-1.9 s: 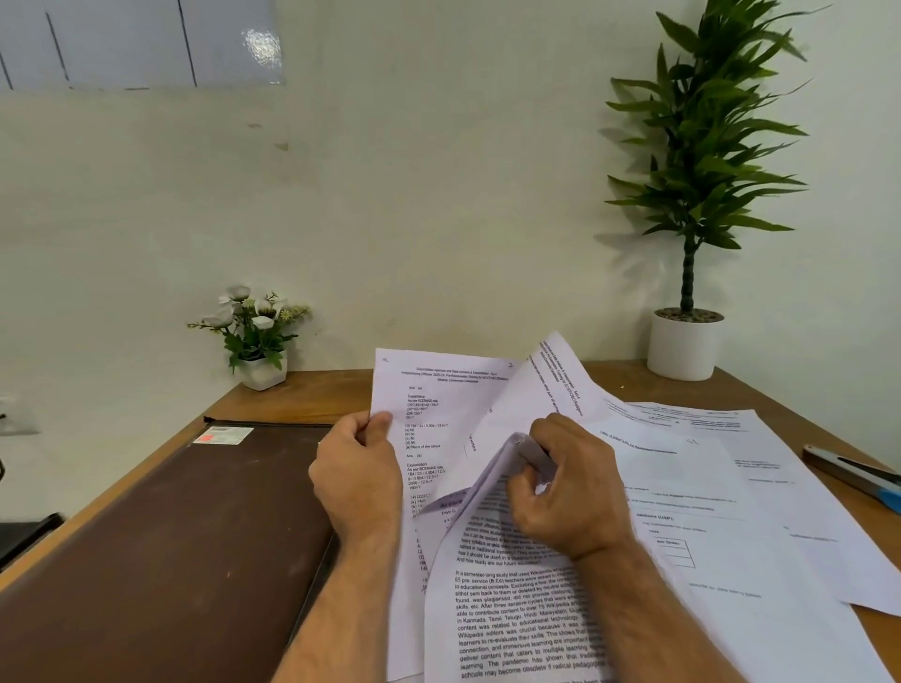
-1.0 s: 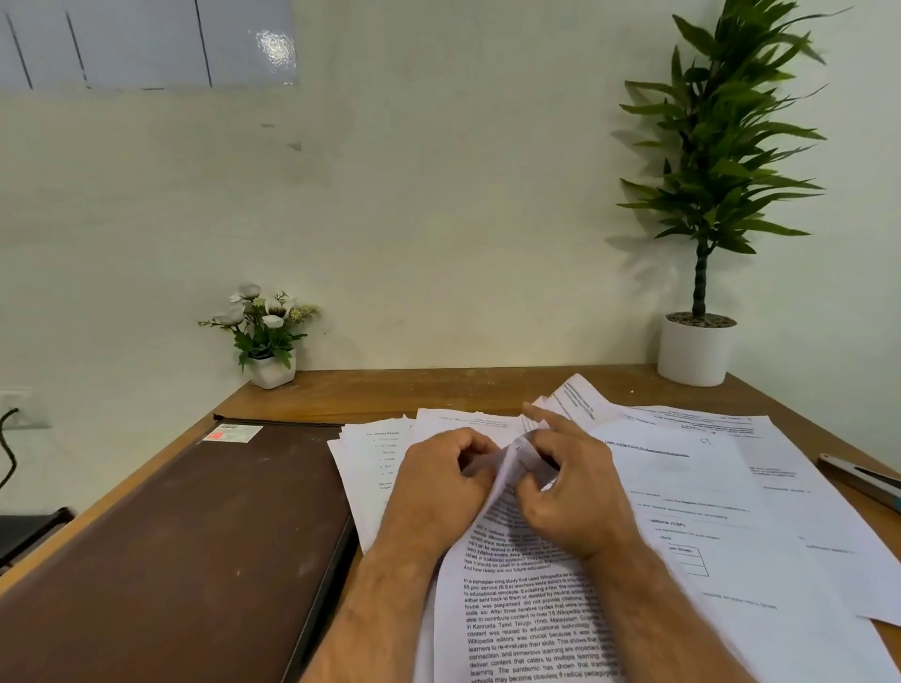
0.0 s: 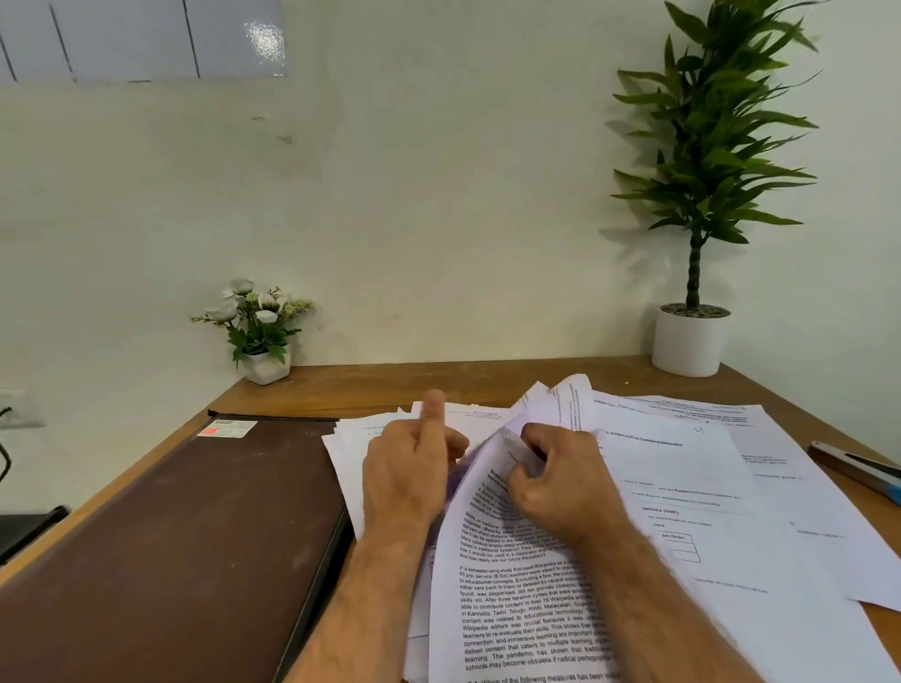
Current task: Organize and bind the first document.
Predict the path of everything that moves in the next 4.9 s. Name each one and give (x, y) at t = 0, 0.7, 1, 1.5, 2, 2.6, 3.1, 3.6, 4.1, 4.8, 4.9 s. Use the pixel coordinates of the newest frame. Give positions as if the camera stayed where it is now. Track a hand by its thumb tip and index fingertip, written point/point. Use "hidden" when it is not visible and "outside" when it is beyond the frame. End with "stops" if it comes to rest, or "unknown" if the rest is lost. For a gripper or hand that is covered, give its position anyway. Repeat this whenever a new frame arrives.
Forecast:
stack of printed text pages: (512, 577) (511, 577) (507, 568) (507, 562) (508, 559) (508, 557) (486, 507) (455, 326) (576, 436) (549, 646) (551, 650)
left hand: (438, 389)/(462, 451) (441, 457)/(397, 430) (422, 432)/(414, 421) (414, 411)/(416, 422) (401, 413)/(421, 397) (423, 404)/(417, 406) (360, 335)/(356, 348) (295, 93)/(296, 99) (424, 222)/(415, 194) (441, 475)/(455, 488) (437, 477)/(450, 493)
right hand: (511, 465)/(515, 472) (512, 472)/(520, 481) (519, 477)/(540, 484) (517, 475)/(540, 482) (512, 469)/(537, 480) (514, 471)/(536, 478) (509, 412)/(503, 415) (526, 156)/(503, 140) (557, 98)/(515, 71) (579, 489)/(567, 461) (584, 487)/(566, 466)

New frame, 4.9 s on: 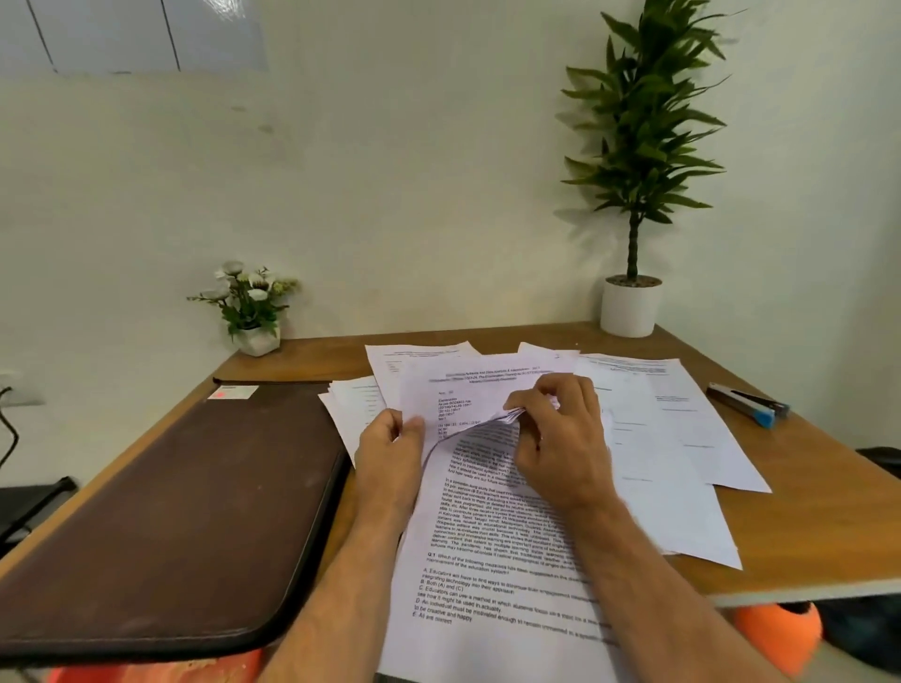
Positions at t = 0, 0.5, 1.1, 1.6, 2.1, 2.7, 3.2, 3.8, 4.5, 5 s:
stack of printed text pages: (500, 528) (503, 527) (508, 517) (507, 495) (510, 498) (507, 489) (485, 279) (502, 330) (495, 350) (508, 316)
left hand: (415, 417)/(425, 428) (434, 401)/(435, 406) (436, 428)/(441, 431) (423, 423)/(430, 411) (411, 445)/(429, 423) (428, 435)/(402, 414) (438, 262)/(421, 241) (445, 245)/(438, 256) (450, 333)/(448, 348) (461, 355)/(458, 345)
right hand: (523, 416)/(512, 402) (504, 423)/(500, 404) (527, 403)/(547, 344) (532, 408)/(549, 371) (531, 431)/(526, 424) (536, 429)/(532, 414) (546, 289)/(544, 259) (553, 292)/(558, 276) (530, 352)/(531, 331) (535, 375)/(544, 360)

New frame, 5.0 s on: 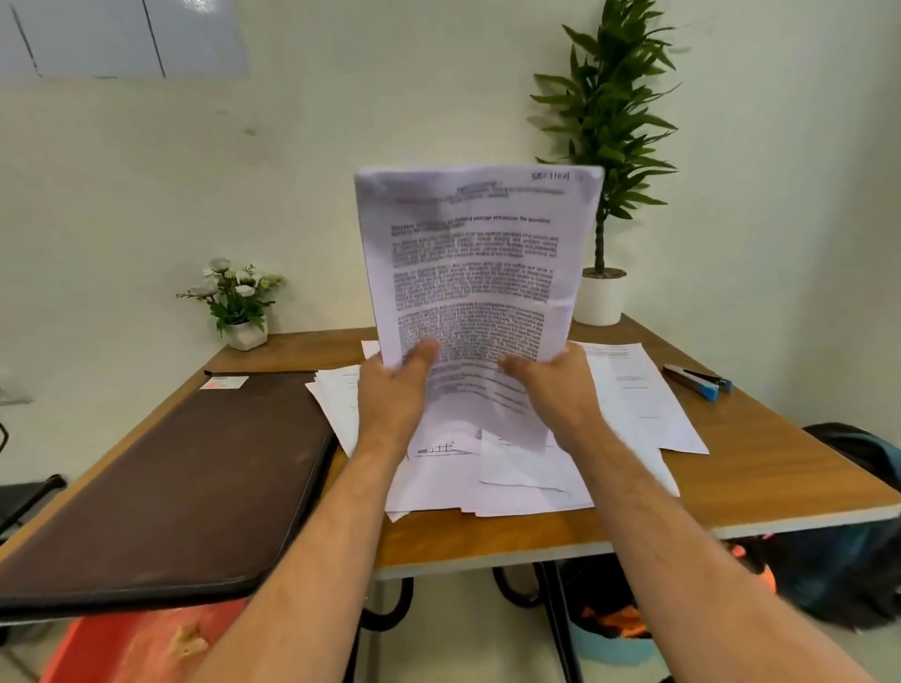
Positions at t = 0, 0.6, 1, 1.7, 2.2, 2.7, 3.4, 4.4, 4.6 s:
stack of printed text pages: (476, 303) (468, 320) (454, 319) (515, 418) (512, 453) (512, 454) (512, 455) (521, 473) (518, 474)
blue and silver stapler: (697, 380) (697, 380) (697, 380) (697, 380) (697, 380) (697, 380) (697, 380) (676, 374) (672, 373)
left hand: (434, 338)/(432, 330) (438, 374)/(434, 362) (443, 373)/(438, 356) (439, 353)/(442, 349) (424, 369)/(429, 356) (429, 365)/(437, 359) (427, 372)/(438, 359) (448, 374)/(461, 361) (450, 379)/(461, 363)
right hand: (500, 356)/(508, 342) (497, 398)/(502, 377) (511, 370)/(513, 355) (552, 385)/(549, 377) (542, 367)/(542, 363) (538, 364)/(550, 355) (540, 368)/(555, 350) (669, 371)/(664, 364) (683, 386)/(684, 385)

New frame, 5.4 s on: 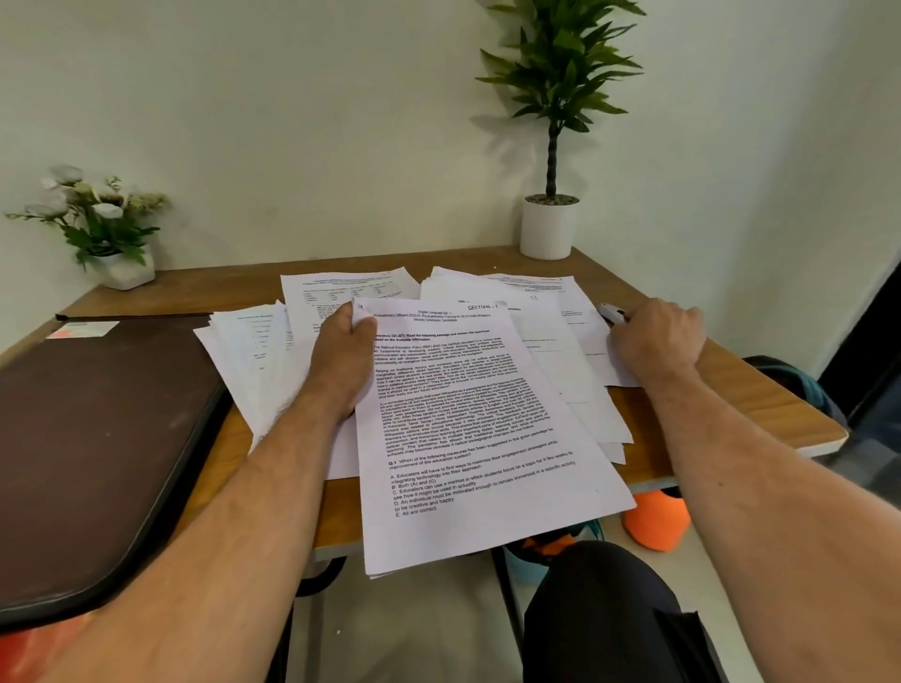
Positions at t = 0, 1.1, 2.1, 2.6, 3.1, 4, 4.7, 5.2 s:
stack of printed text pages: (465, 420) (446, 426) (436, 431) stops
blue and silver stapler: (619, 317) (391, 278) (384, 304) (381, 309) stops
left hand: (371, 322)/(384, 302) (365, 317)/(361, 306) (364, 310)/(364, 299) (375, 310)/(366, 306) (377, 303)/(363, 309) (371, 315)/(363, 309) stops
right hand: (632, 330)/(632, 336) (398, 293)/(387, 238) (388, 319)/(375, 285) (387, 325)/(373, 296) (387, 325)/(373, 296) (385, 329)/(371, 291) (385, 330)/(368, 298) (386, 326)/(369, 301)

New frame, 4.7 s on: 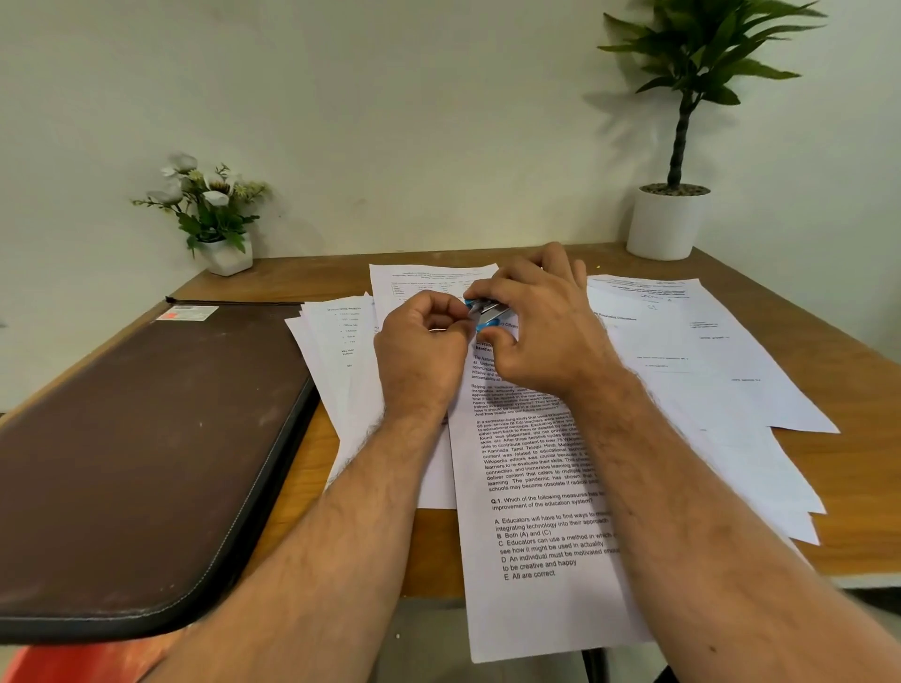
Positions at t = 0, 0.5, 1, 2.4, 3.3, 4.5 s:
stack of printed text pages: (538, 465) (538, 463) (539, 462) (550, 445) (832, 365) (816, 431)
blue and silver stapler: (489, 313) (487, 315) (485, 309) (602, 312) hidden (576, 325)
left hand: (470, 320)/(469, 310) (470, 323)/(469, 312) (475, 312)/(453, 296) (451, 316)/(461, 300) (630, 286)/(673, 286) (670, 391)/(644, 359)
right hand: (488, 334)/(470, 297) (490, 330)/(471, 300) (490, 316)/(471, 290) (592, 309)/(606, 293) (876, 304)/(852, 286) (865, 377)/(862, 360)

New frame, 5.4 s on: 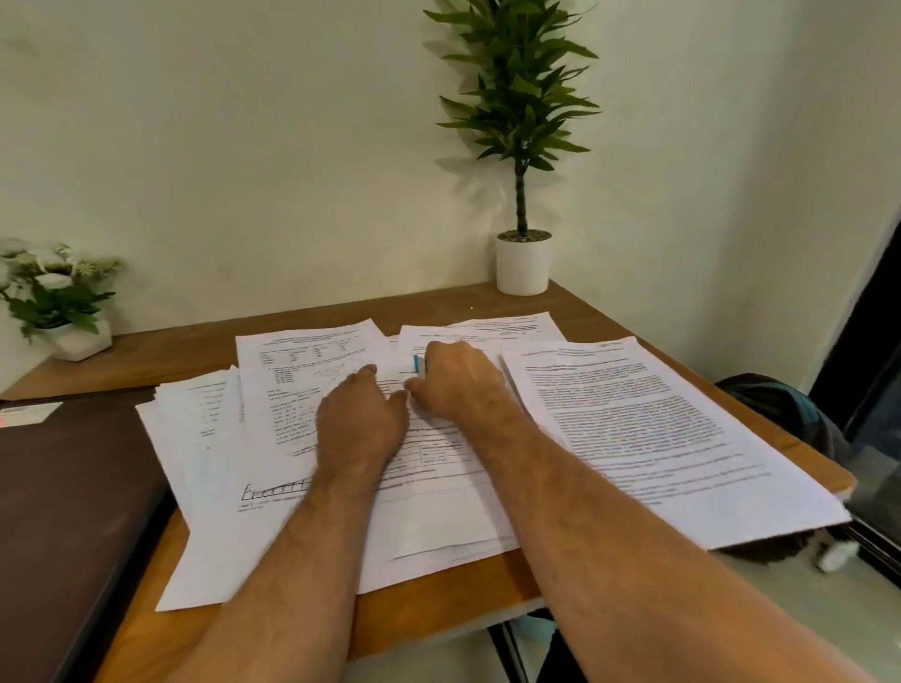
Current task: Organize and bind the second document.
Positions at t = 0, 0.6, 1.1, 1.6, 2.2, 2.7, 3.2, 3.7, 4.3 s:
blue and silver stapler: (422, 366) (550, 314) (561, 324) stops
white printed sheet with a table: (436, 472) (436, 472) (446, 446) (430, 440) (366, 479) stops
printed sheet with handwritten notes: (298, 401) (298, 401) (298, 401) (298, 401) (307, 376) (310, 352) (361, 361) (361, 354) hidden
printed sheet with a grid diagram: (260, 500) (260, 500) (260, 500) (260, 500) (260, 500) (260, 500) (270, 466) (256, 429) (263, 451)
left hand: (400, 388)/(370, 367) (400, 386)/(379, 363) (395, 389)/(384, 351) (359, 371)/(319, 315) (260, 385)/(263, 359) (267, 366)/(247, 337) (263, 377)/(248, 350) (167, 379)/(175, 356) (236, 363)/(245, 354)
right hand: (407, 381)/(430, 357) (560, 319)/(563, 307) (572, 336)/(574, 324) (453, 333)/(438, 274) (363, 396)/(332, 386) (357, 382)/(331, 365) (350, 391)/(341, 375) (358, 382)/(344, 375) (360, 382)/(352, 382)

